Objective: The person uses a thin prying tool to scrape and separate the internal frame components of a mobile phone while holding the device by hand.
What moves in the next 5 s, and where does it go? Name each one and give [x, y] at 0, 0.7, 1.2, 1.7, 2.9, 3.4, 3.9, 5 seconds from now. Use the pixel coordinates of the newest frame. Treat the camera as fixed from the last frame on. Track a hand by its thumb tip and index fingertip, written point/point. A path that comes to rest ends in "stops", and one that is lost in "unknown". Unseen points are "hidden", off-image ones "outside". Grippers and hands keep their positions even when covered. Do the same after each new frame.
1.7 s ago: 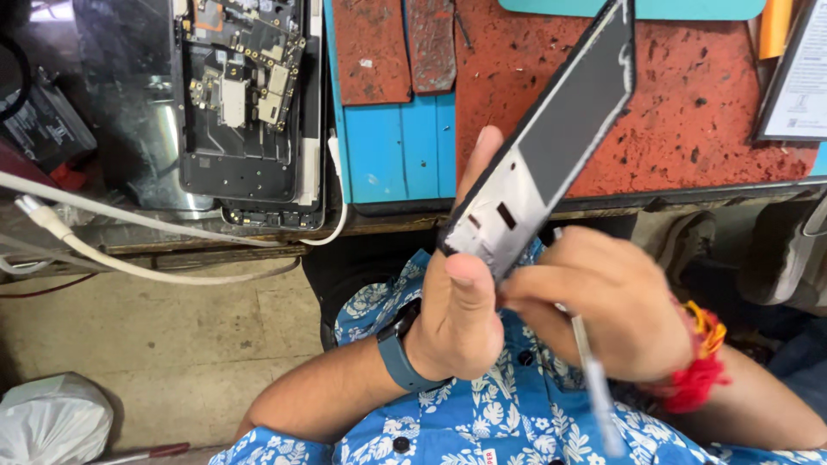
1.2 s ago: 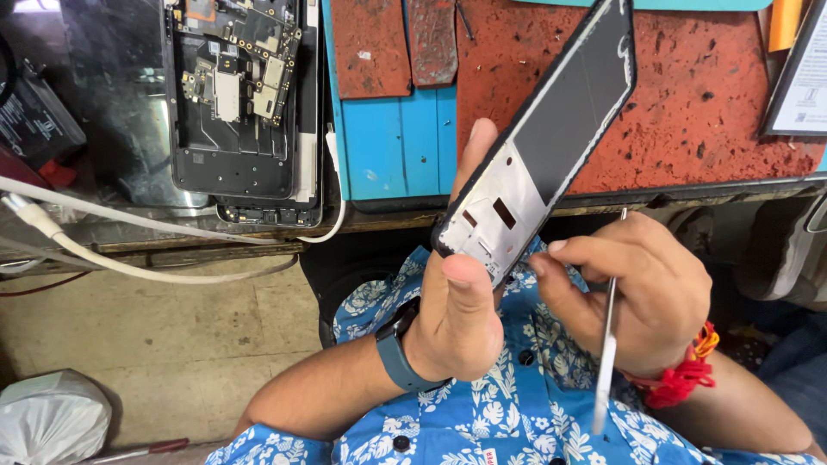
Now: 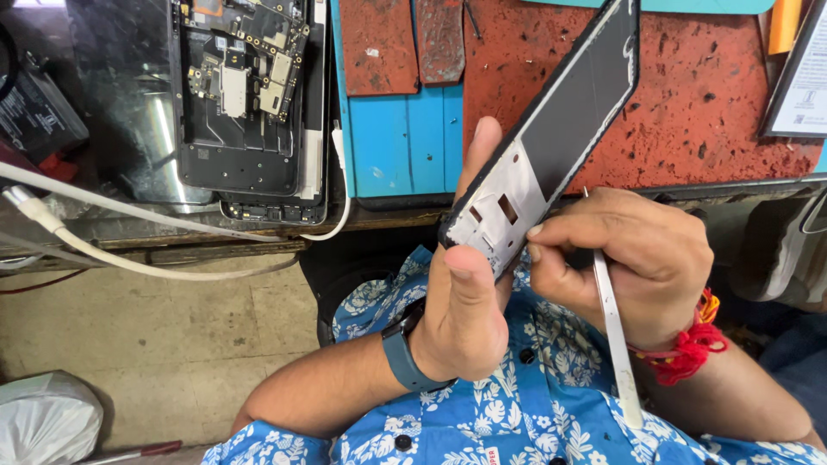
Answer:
black and silver phone midframe: [545, 139] [556, 134] [543, 128] [566, 154] [560, 181] [531, 176] [530, 182] [552, 177]
metal tweezers: [610, 310] [702, 219] [756, 206] [819, 208] [699, 198] [645, 155] [586, 162] [659, 163]
left hand: [453, 260]/[481, 140] [458, 263]/[485, 129] [437, 248]/[470, 117] [379, 177]/[495, 100] [431, 154]/[499, 100] [424, 142]/[504, 108] [421, 143]/[501, 110] [435, 151]/[505, 115]
right hand: [534, 239]/[542, 224] [641, 161]/[629, 133] [682, 123]/[686, 113] [738, 136]/[738, 123] [601, 182]/[636, 173] [534, 148]/[571, 142] [510, 160]/[528, 151] [551, 154]/[577, 146]

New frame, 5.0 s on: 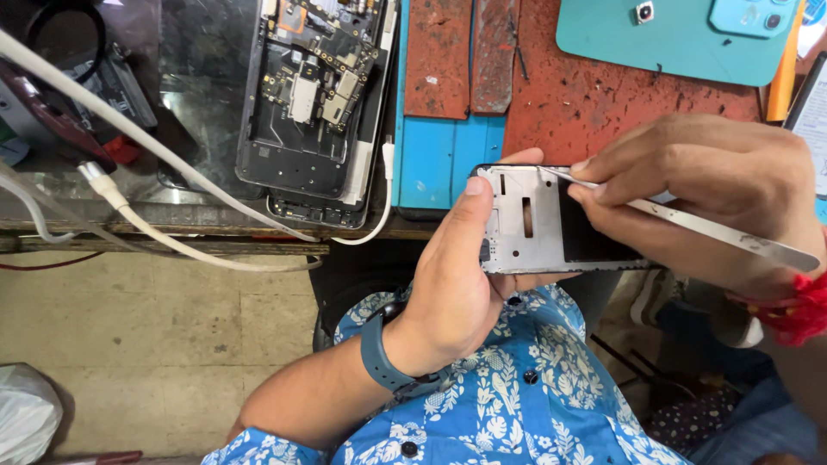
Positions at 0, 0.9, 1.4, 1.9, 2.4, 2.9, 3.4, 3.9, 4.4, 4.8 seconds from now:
black and silver phone midframe: [575, 220] [581, 224] [567, 251] [562, 265] [594, 256] [588, 264] [553, 238] [548, 196] [550, 186] [553, 183]
metal tweezers: [678, 218] [726, 159] [567, 192] [596, 218] [652, 213] [753, 266] [706, 297] [695, 260] [678, 244] [676, 236]
left hand: [472, 185]/[534, 159] [472, 185]/[541, 163] [492, 211]/[532, 220] [532, 233]/[552, 227] [534, 232]/[561, 233] [484, 199]/[573, 212] [584, 264]/[596, 245] [548, 211]/[511, 169] [548, 206]/[523, 139] [556, 205]/[533, 144]
right hand: [581, 200]/[606, 196] [641, 157]/[642, 143] [514, 198]/[520, 167] [558, 217]/[556, 184] [597, 207]/[597, 183] [638, 241]/[637, 227] [638, 238]/[633, 230] [610, 220]/[646, 230] [594, 208]/[633, 217] [589, 198]/[628, 209]

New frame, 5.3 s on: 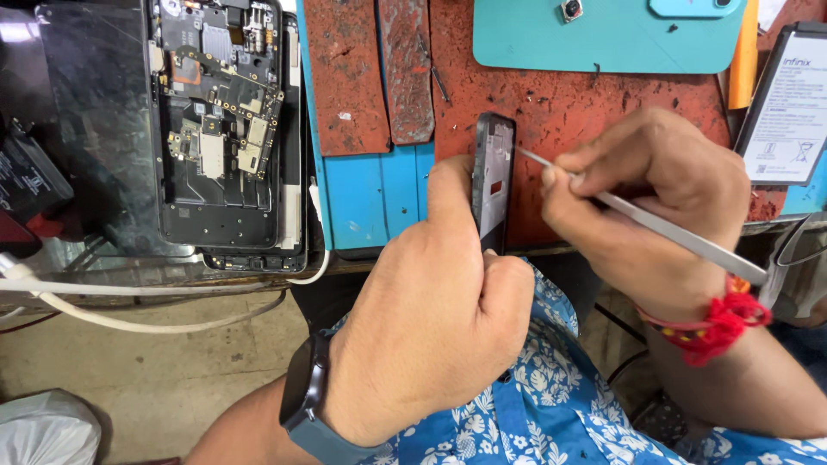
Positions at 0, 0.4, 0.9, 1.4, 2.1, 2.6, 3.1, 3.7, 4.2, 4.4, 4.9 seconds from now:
black and silver phone midframe: [492, 222] [492, 225] [491, 226] [493, 228] [486, 225] [485, 228] [536, 195] [492, 170] [459, 226] [466, 221] [452, 164]
metal tweezers: [641, 216] [656, 209] [667, 185] [666, 180] [617, 219] [642, 218] hidden hidden [616, 192] [609, 231] [619, 179]
left hand: [499, 248]/[470, 176] [495, 250]/[465, 167] [494, 255]/[463, 174] [496, 255]/[468, 171] [486, 243]/[465, 165] [485, 241]/[463, 158] [534, 263]/[493, 211] [502, 249]/[459, 195] [454, 249]/[425, 180] [459, 242]/[429, 181] [466, 241]/[420, 190]
right hand: [555, 177]/[594, 190] [561, 176]/[601, 185] [560, 162]/[605, 172] [564, 159]/[605, 167] [556, 161]/[532, 138] [580, 162]/[536, 151] [593, 189]/[584, 165] [551, 115]/[533, 89] [534, 145]/[511, 129] [555, 188]/[513, 162] [511, 175]/[452, 131]

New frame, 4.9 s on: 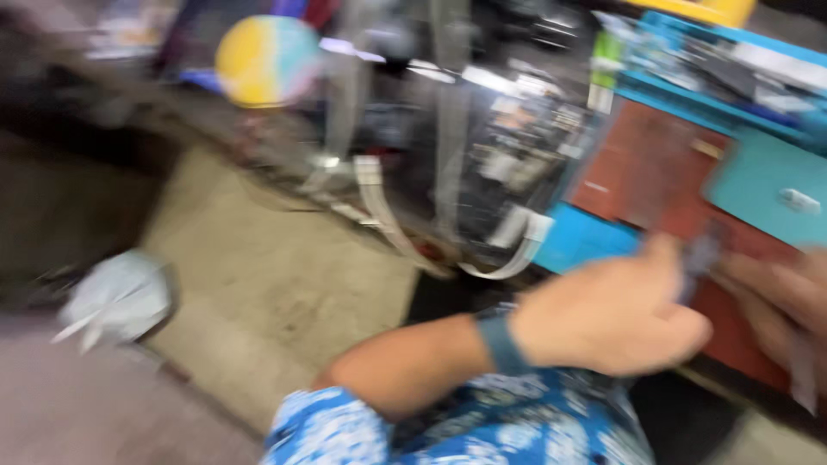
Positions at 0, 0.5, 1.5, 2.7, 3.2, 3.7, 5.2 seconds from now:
black and silver phone midframe: [698, 269] [707, 270] [725, 273] [724, 299] stops
metal tweezers: [799, 355] [801, 356] [806, 359] outside [795, 394] [794, 387] [753, 411]
left hand: [685, 315]/[644, 273] [724, 297]/[717, 292] [727, 294]/[696, 243] [731, 301]/[719, 249] [725, 299]/[714, 250] [724, 299]/[713, 250] [727, 293]/[733, 252]
right hand: [700, 308]/[679, 255] [516, 260]/[505, 226] [765, 331]/[740, 291] [774, 344]/[784, 337] [761, 361]/[744, 333] [763, 348]/[751, 316] [711, 363]/[744, 322]

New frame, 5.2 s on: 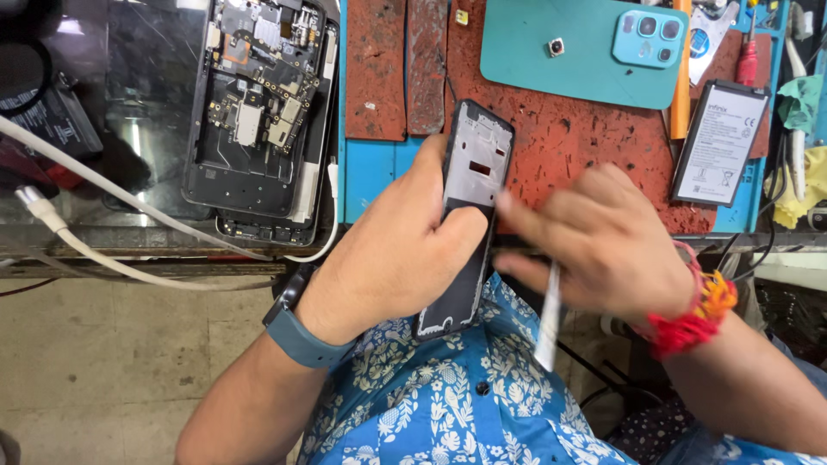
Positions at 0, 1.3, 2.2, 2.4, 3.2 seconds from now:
black and silver phone midframe: [468, 207] [591, 371] [506, 348] [490, 336] [426, 343]
metal tweezers: [553, 291] [586, 147] stops
left hand: [466, 203]/[463, 147] [547, 388]/[565, 322] [496, 392]/[506, 287] [471, 390]/[489, 279] [388, 397]/[434, 278]
right hand: [505, 265]/[512, 209] [674, 355]/[647, 322] unknown

